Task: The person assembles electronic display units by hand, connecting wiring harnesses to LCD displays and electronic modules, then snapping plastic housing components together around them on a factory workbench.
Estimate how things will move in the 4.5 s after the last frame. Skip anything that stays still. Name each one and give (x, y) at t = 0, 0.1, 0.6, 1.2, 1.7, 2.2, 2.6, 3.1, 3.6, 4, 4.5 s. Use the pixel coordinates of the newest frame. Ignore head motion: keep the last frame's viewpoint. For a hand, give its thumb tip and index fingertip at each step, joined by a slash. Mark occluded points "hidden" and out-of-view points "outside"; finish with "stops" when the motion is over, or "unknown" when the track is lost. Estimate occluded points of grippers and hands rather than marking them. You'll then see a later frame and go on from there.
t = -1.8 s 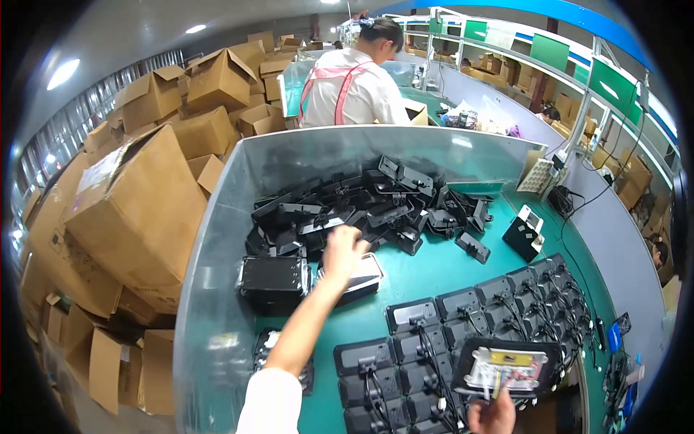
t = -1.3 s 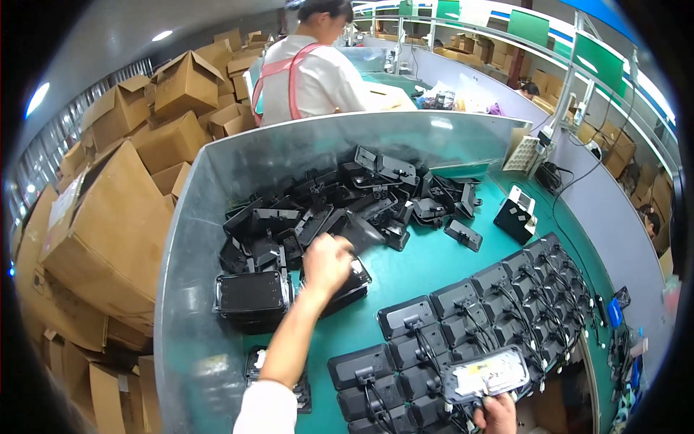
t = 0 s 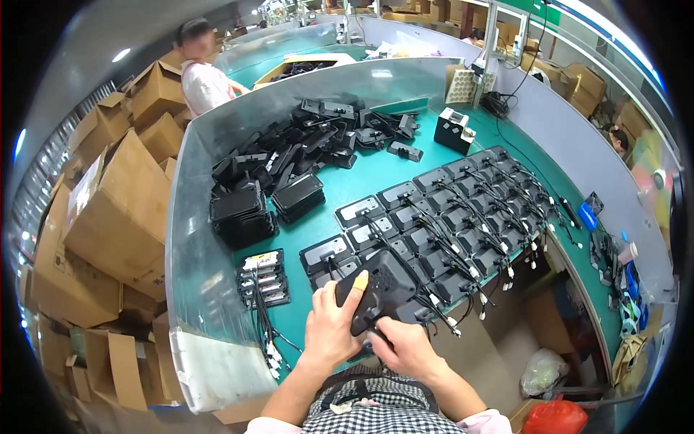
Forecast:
black plastic back housing: (377, 289) (364, 301) (345, 316) (374, 325) (380, 312) (356, 283) (302, 233) (317, 233) stops
glossy black front screen panel: (296, 192) (296, 192) (296, 192) (296, 192) (296, 192) (296, 192) (296, 192) (296, 192) (296, 192) (298, 194) (311, 195)
left hand: (360, 330)/(365, 277) (352, 337)/(357, 290) (339, 343)/(341, 300) (349, 347)/(324, 298) (346, 328)/(340, 306) (335, 300)/(321, 281) (297, 241)/(287, 235) (308, 241)/(291, 236) (309, 244)/(289, 237) (244, 270)/(242, 268) (237, 273)/(235, 270)
right hand: (376, 335)/(382, 328) (390, 336)/(405, 316) (376, 339)/(387, 297) (410, 325)/(413, 297) (415, 313)/(416, 283) (375, 313)/(371, 291) (345, 292)/(345, 276) (337, 290)/(342, 270) (334, 285)/(349, 264) (327, 191)/(331, 188) (346, 201)/(343, 204)

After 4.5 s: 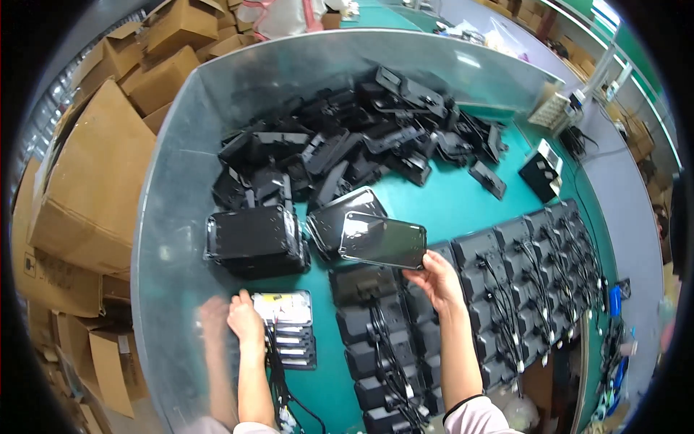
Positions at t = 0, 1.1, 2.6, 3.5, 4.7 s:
glossy black front screen panel: (383, 241) outside outside (562, 389) (521, 418)
LCD module with yellow label and wires: (280, 307) outside outside (551, 369) (512, 398)
left hand: (246, 303)/(244, 297) outside/(335, 427) outside (374, 191)/(368, 184) (313, 162)/(295, 155)
right hand: (426, 256)/(418, 252) outside/(438, 421) outside (538, 388)/(512, 392) (503, 417)/(501, 410)

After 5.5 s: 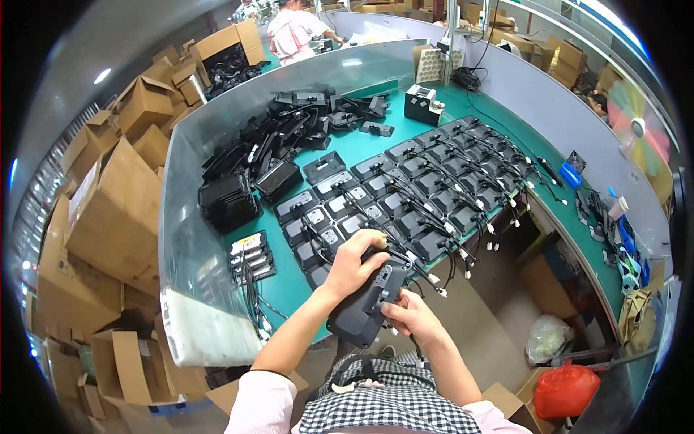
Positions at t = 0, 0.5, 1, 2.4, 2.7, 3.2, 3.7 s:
black plastic back housing: (369, 301) (370, 292) (356, 281) (336, 309) (330, 313) (349, 312) (356, 317)
left hand: (384, 256)/(380, 243) (374, 335)/(364, 289) (364, 322)/(341, 273) (332, 347)/(322, 305) (330, 343)/(319, 306) (343, 345)/(333, 304) (323, 337)/(315, 317)
right hand: (382, 305)/(381, 300) (380, 327)/(372, 302) (364, 319)/(357, 291) (376, 330)/(382, 276) (362, 340)/(371, 282) (370, 307)/(369, 282) (386, 307)/(383, 280)

